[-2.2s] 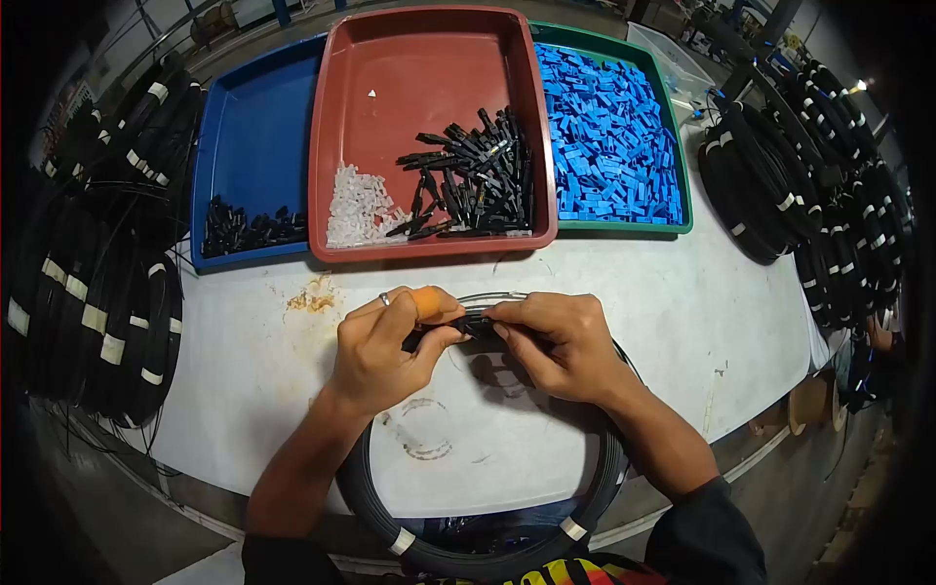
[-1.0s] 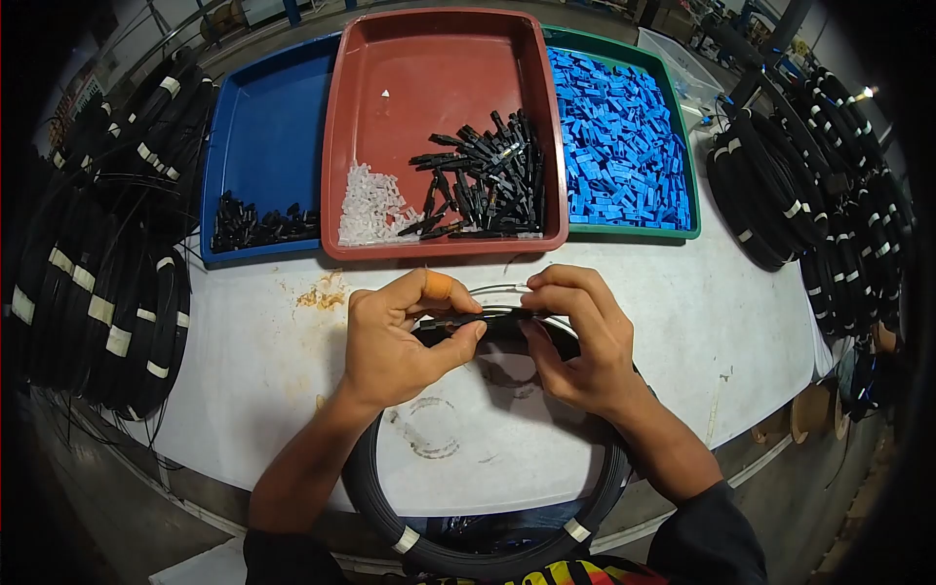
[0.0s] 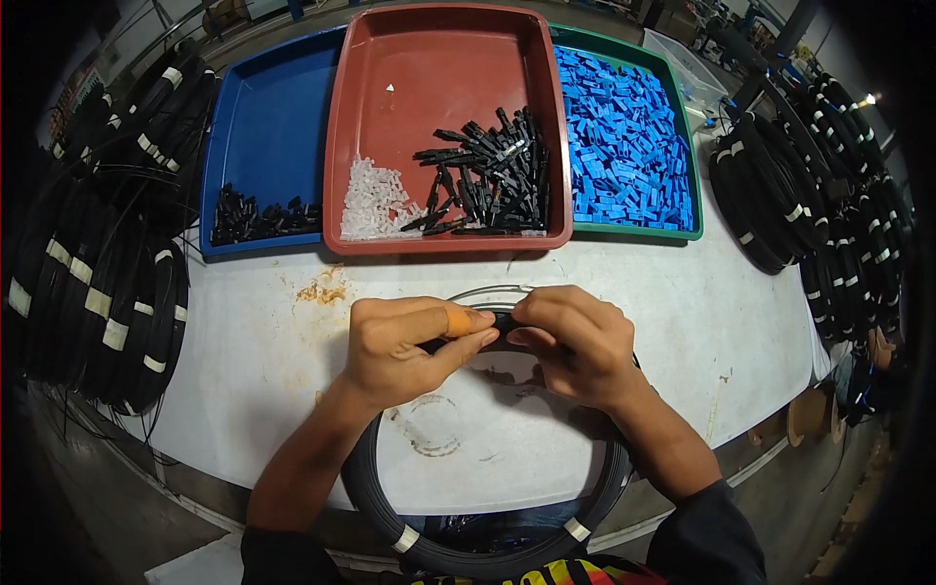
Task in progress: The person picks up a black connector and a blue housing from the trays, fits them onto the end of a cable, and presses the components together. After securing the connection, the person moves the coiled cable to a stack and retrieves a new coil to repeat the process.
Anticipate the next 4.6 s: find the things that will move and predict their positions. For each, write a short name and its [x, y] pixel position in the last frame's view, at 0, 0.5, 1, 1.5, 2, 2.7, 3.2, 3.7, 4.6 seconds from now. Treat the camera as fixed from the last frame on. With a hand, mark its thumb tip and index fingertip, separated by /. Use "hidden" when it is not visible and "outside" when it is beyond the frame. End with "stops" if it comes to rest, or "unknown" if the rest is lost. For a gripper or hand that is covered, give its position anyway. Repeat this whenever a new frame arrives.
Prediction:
coiled black cable: [487, 443] [489, 443] [489, 444] [490, 443] [489, 444] [488, 444] [481, 443] [469, 423] [461, 412]
left hand: [486, 335]/[481, 322] [493, 344]/[491, 331] [495, 341]/[493, 329] [497, 341]/[488, 336] [470, 332]/[462, 297] [475, 330]/[461, 281] [484, 342]/[466, 295] [341, 176]/[344, 167] [384, 156]/[378, 148]
right hand: [526, 331]/[520, 311] [530, 338]/[524, 320] [516, 338]/[516, 318] [518, 336]/[519, 320] [546, 344]/[508, 312] [542, 337]/[507, 314] [539, 345]/[504, 319] [526, 342]/[511, 314] [529, 342]/[509, 317]

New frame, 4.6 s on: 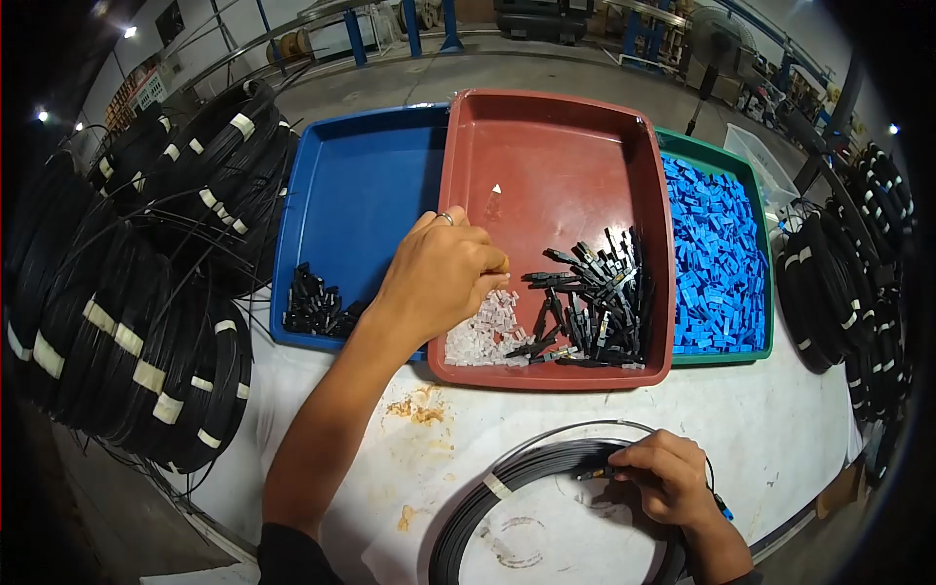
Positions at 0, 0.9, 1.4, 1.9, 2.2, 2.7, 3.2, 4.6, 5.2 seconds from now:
coiled black cable: [556, 538] [584, 572] [574, 573] [575, 569] [574, 570] [571, 569] [574, 569] [588, 566] [615, 556]
black connector: [597, 474] [624, 458] [612, 456] [613, 455] [613, 458] [608, 461] [606, 475] [601, 484] [588, 501]
small clear plastic cap: hidden [591, 444] [588, 455] [589, 455] [591, 459] [588, 463] hidden hidden hidden
left hand: [499, 280]/[493, 270] [581, 444]/[580, 423] [580, 460]/[580, 415] [579, 459]/[583, 423] [583, 462]/[587, 436] [584, 467]/[589, 455] [586, 484]/[600, 456] [576, 488]/[603, 468] [570, 495]/[560, 410]
right hand: [622, 476]/[612, 460] [636, 466]/[639, 454] [636, 461]/[635, 449] [636, 460]/[636, 448] [634, 462]/[635, 450] [628, 467]/[629, 456] [630, 469]/[628, 463] [632, 480]/[624, 473] [605, 502]/[613, 486]

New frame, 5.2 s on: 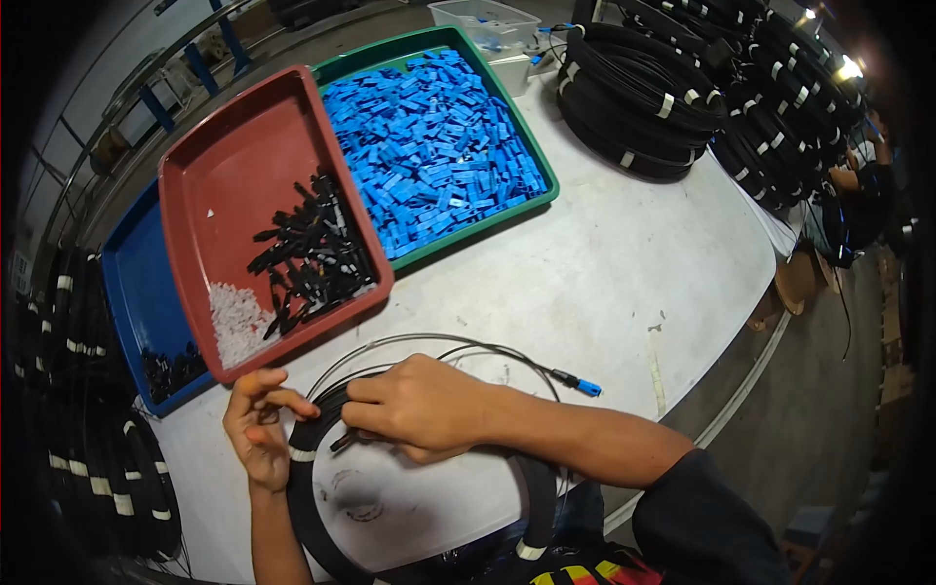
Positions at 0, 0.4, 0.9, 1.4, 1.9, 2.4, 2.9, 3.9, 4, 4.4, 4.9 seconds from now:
coiled black cable: [421, 490] [421, 450] [413, 433] [402, 434] [401, 439] [385, 499] [377, 510] [368, 509] stops
black connector: [345, 442] [343, 432] [342, 428] [342, 424] [340, 424] [340, 407] [337, 401] [326, 421] [328, 423] [325, 419] [333, 410]
blue connector housing: hidden hidden hidden hidden [391, 114] [222, 325] [291, 411] hidden hidden hidden [285, 415]
left hand: [252, 442]/[279, 369] [354, 272]/[353, 243] [406, 172]/[423, 152] [419, 171]/[435, 155] [388, 113]/[391, 102] [214, 336]/[218, 306] [316, 420]/[297, 401] [325, 424]/[308, 427] [325, 425]/[308, 429] [321, 420]/[301, 421] [319, 421]/[283, 399]
right hand: [374, 437]/[364, 419] [386, 436]/[365, 416] [387, 427]/[360, 413] [388, 429]/[366, 414] [382, 426]/[368, 412] [366, 409]/[349, 394] [389, 405]/[341, 398] [388, 431]/[327, 421] [385, 431]/[329, 423] [363, 435]/[328, 424] [379, 418]/[331, 407]

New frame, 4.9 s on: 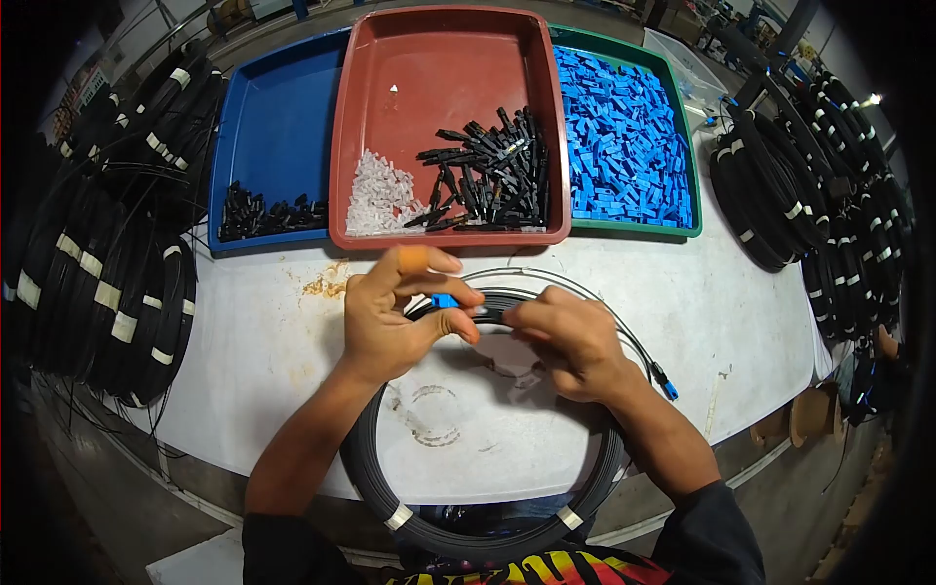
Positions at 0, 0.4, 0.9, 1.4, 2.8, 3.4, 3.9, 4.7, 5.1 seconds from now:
black connector: [493, 317] [529, 286] [508, 303] [502, 313] [508, 328] stops
blue connector housing: [445, 301] [427, 286] [450, 306] [462, 317] [471, 334] [472, 335] [474, 327] hidden hidden
left hand: [478, 321]/[454, 284] [458, 309]/[417, 275] [477, 329]/[439, 288] [488, 353]/[442, 247] [478, 342]/[460, 260] [481, 342]/[480, 269] [482, 334]/[475, 277] [488, 340]/[484, 330] [492, 345]/[495, 337]
right hand: [526, 344]/[505, 312] [538, 297]/[548, 275] [534, 307]/[535, 289] [524, 320]/[526, 301] [526, 328]/[545, 321] [531, 330]/[545, 324] [523, 325]/[538, 319] [523, 334]/[531, 329] [532, 343]/[530, 328]

